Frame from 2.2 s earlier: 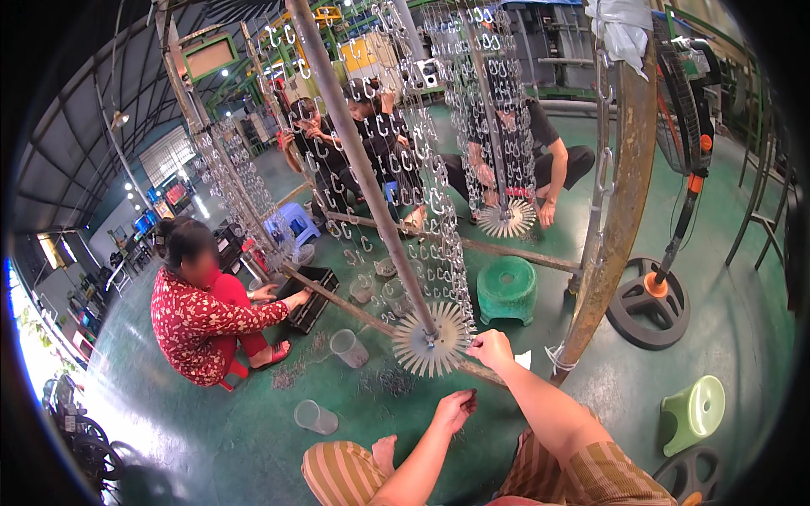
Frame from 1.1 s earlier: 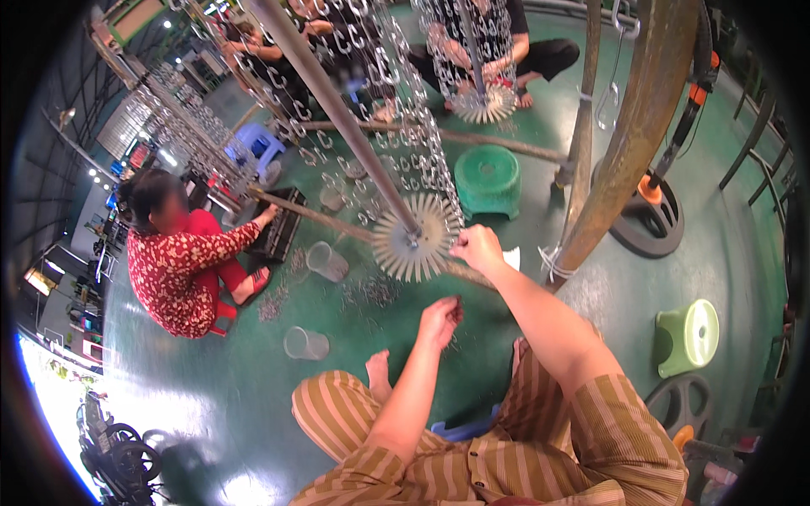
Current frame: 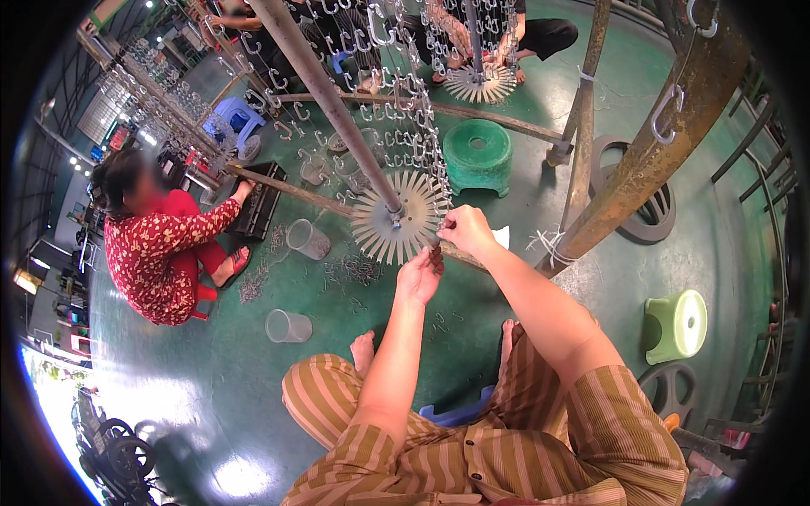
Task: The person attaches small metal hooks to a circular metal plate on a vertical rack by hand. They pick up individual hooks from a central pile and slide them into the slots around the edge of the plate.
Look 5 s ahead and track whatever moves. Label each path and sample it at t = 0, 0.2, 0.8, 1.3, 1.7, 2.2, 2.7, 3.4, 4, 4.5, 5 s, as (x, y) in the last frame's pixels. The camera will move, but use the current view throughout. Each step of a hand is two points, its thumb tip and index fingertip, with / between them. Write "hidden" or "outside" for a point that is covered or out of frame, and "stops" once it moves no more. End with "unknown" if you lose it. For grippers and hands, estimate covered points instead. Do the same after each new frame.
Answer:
bunch of metal hook chains: (427, 126) (429, 126) (429, 124) (428, 125) (429, 122) (430, 123) (433, 128) (436, 134) (452, 155) (465, 161) (458, 167)
bunch of small dark wire hooks: (434, 258) (436, 257) (438, 255) (439, 253) (437, 253) (437, 253) (437, 253) (442, 275) hidden hidden hidden
left hand: (424, 247)/(434, 245) (425, 246)/(434, 243) (426, 244)/(434, 241) (427, 244)/(435, 240) (425, 244)/(434, 240) (426, 244)/(436, 240) (427, 246)/(437, 243) (438, 271)/(442, 270) (342, 301)/(341, 303) (437, 286)/(436, 278) (456, 259)/(452, 262)
right hand: (441, 234)/(445, 229) (440, 234)/(445, 229) (442, 231)/(447, 225) (443, 231)/(446, 224) (443, 232)/(446, 225) (443, 233)/(448, 226) (445, 236)/(449, 228) (449, 235)/(455, 232) (453, 236)/(459, 234) (445, 245)/(452, 244) (450, 251)/(457, 249)

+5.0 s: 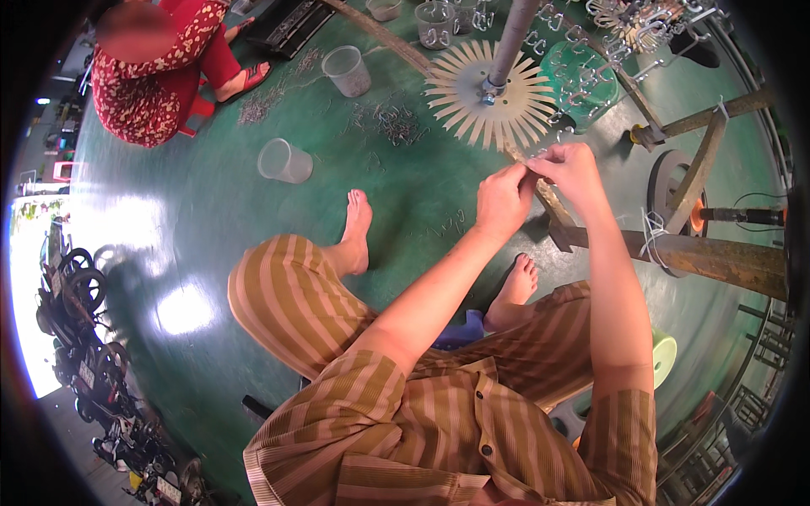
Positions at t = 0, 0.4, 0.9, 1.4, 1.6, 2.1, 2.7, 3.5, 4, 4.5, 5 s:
bunch of metal hook chains: (592, 86) (598, 82) (609, 80) (598, 75) (597, 74) (595, 77) (600, 86) (598, 83) (605, 79) (600, 71) (595, 65)
left hand: (535, 176)/(529, 176) (534, 172)/(526, 181) (535, 168)/(527, 173) (535, 164)/(529, 173) (537, 163)/(532, 169) (464, 210)/(453, 216) (404, 237)/(395, 230) (410, 231)/(408, 233) (501, 192)/(501, 187) (531, 160)/(533, 157) (524, 161)/(530, 157)
right hand: (532, 163)/(538, 165) (537, 161)/(547, 161) (542, 157)/(556, 158) (543, 157)/(554, 159) (543, 157)/(554, 160) (544, 158)/(557, 160) (545, 153)/(557, 156) (548, 156)/(557, 156) (546, 156)/(555, 159) (544, 158)/(556, 165) (538, 156)/(543, 155)

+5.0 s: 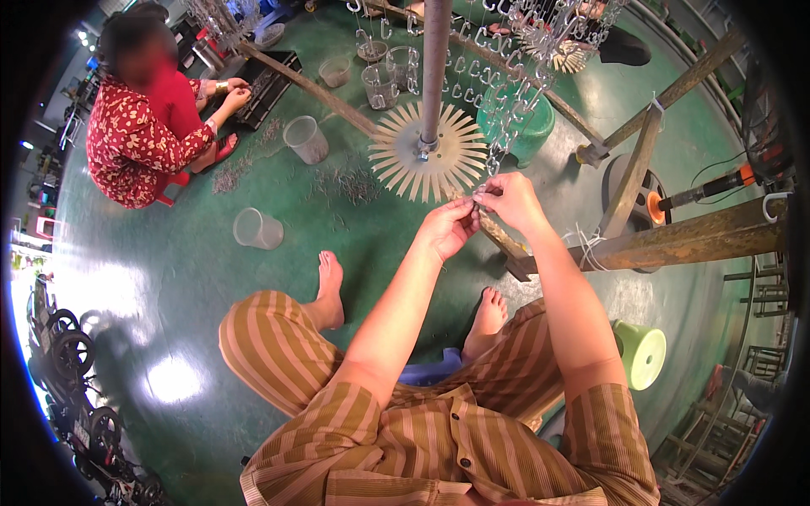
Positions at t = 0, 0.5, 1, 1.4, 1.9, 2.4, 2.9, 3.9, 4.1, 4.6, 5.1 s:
bunch of metal hook chains: (519, 101) (519, 87) (520, 60) (517, 61) (512, 49) (496, 31) (486, 27) (470, 21) stops
bunch of small dark wire hooks: (471, 213) (451, 204) (454, 202) (459, 200) (457, 201) (454, 203) (448, 203) hidden hidden hidden hidden
left hand: (468, 203)/(473, 199) (446, 190)/(452, 191) (447, 181)/(458, 188) (450, 180)/(462, 187) (450, 181)/(459, 187) (446, 178)/(457, 185) (442, 185)/(450, 190) (480, 138)/(473, 128) (478, 136)/(472, 128) (468, 130)/(463, 123) (470, 133)/(463, 126)
right hand: (478, 197)/(483, 195) (470, 187)/(477, 184) (473, 184)/(480, 183) (472, 183)/(480, 182) (470, 183)/(478, 183) (466, 183)/(475, 182) (468, 183)/(475, 181) (465, 194)/(465, 190) (465, 193)/(466, 189) (461, 193)/(463, 187) (457, 197)/(464, 183)

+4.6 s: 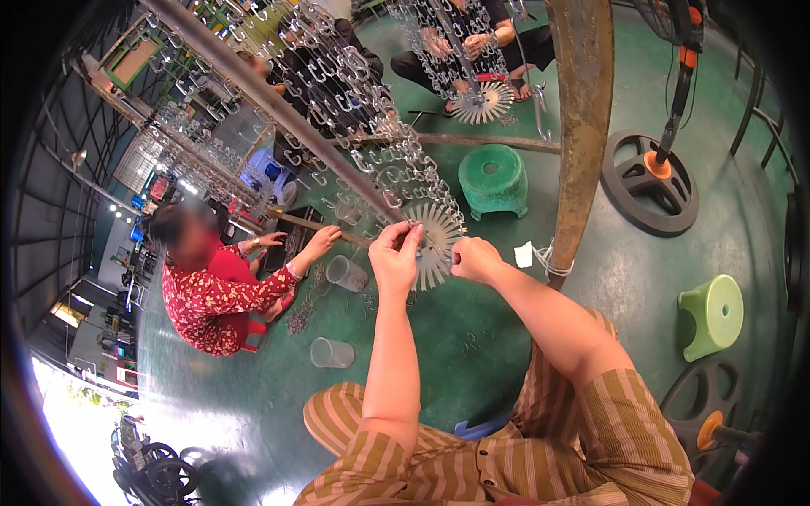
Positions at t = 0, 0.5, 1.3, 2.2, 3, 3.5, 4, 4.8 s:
bunch of metal hook chains: (396, 139) (396, 144) (405, 137) (390, 139) (386, 119) (390, 123) (393, 134) (406, 146)
left hand: (418, 228)/(415, 224) (420, 229)/(416, 226) (431, 237)/(424, 227) (408, 210)/(393, 195) (411, 198)/(405, 193) (403, 200)/(407, 193) (407, 201)/(414, 196) (406, 201)/(413, 196)
right hand: (457, 270)/(457, 264) (454, 274)/(457, 261) (431, 256)/(440, 236) (434, 246)/(438, 224) (432, 244)/(440, 228) (434, 241)/(442, 219) (433, 243)/(435, 224) (459, 262)/(452, 241)

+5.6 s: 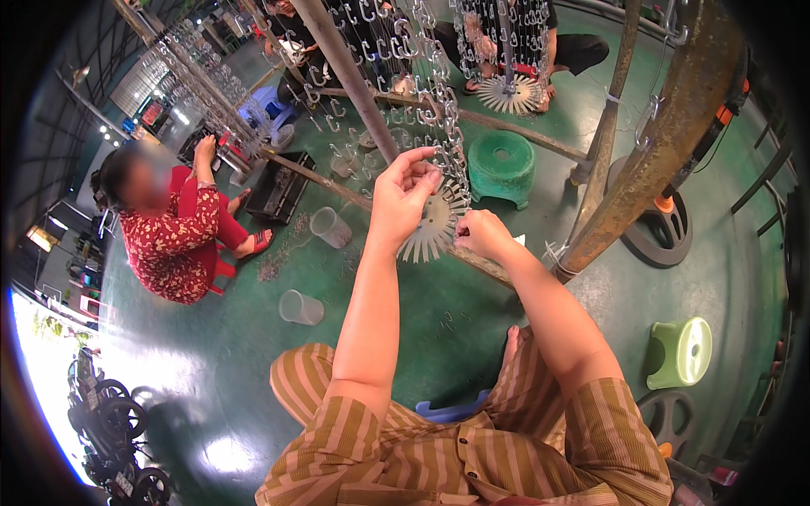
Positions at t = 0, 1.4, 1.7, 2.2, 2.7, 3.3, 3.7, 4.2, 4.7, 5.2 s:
bunch of metal hook chains: (443, 114) (443, 75) (436, 73) (453, 124) (463, 119) (464, 121) (463, 121) (466, 122) (475, 126) (478, 127)
left hand: (436, 174)/(434, 156) (458, 239)/(455, 240) (455, 239)/(452, 238) (457, 271)/(455, 275) (445, 247)/(451, 247) unknown
right hand: (460, 243)/(459, 235) (460, 234)/(465, 228) (460, 232)/(462, 227) (465, 237)/(469, 233) (463, 235)/(467, 232) (464, 237)/(468, 233) (463, 239)/(469, 234) (464, 240)/(468, 234) (469, 237)/(473, 233) (472, 239)/(475, 236)

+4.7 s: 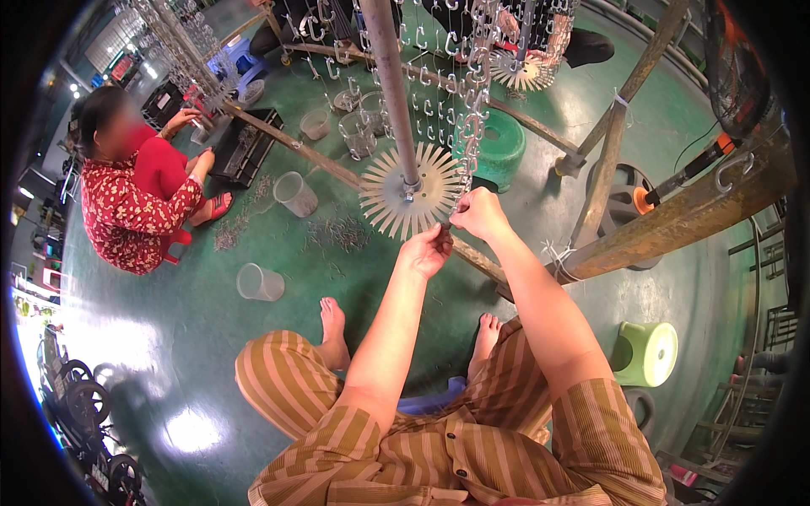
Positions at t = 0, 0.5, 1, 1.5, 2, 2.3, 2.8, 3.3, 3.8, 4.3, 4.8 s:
bunch of metal hook chains: (477, 101) (481, 103) (481, 122) (479, 126) (484, 126) (488, 127) (482, 137) (465, 143) (483, 147) (481, 138) (488, 133)
left hand: (436, 223)/(443, 226) (437, 223)/(444, 226) (436, 224)/(440, 225) (447, 232)/(453, 230) (450, 235)/(455, 231) (450, 234)/(455, 232) (448, 268)/(452, 266) (362, 323)/(362, 323) (371, 311)/(370, 317) (407, 306)/(405, 306) (450, 244)/(450, 244)
right hand: (455, 219)/(459, 214) (458, 221)/(461, 218) (456, 223)/(459, 222) (456, 230)/(461, 229) (457, 228)/(464, 226) (463, 230)/(471, 228) (462, 231)/(472, 229) (451, 231)/(459, 226) (464, 232)/(471, 227) stops

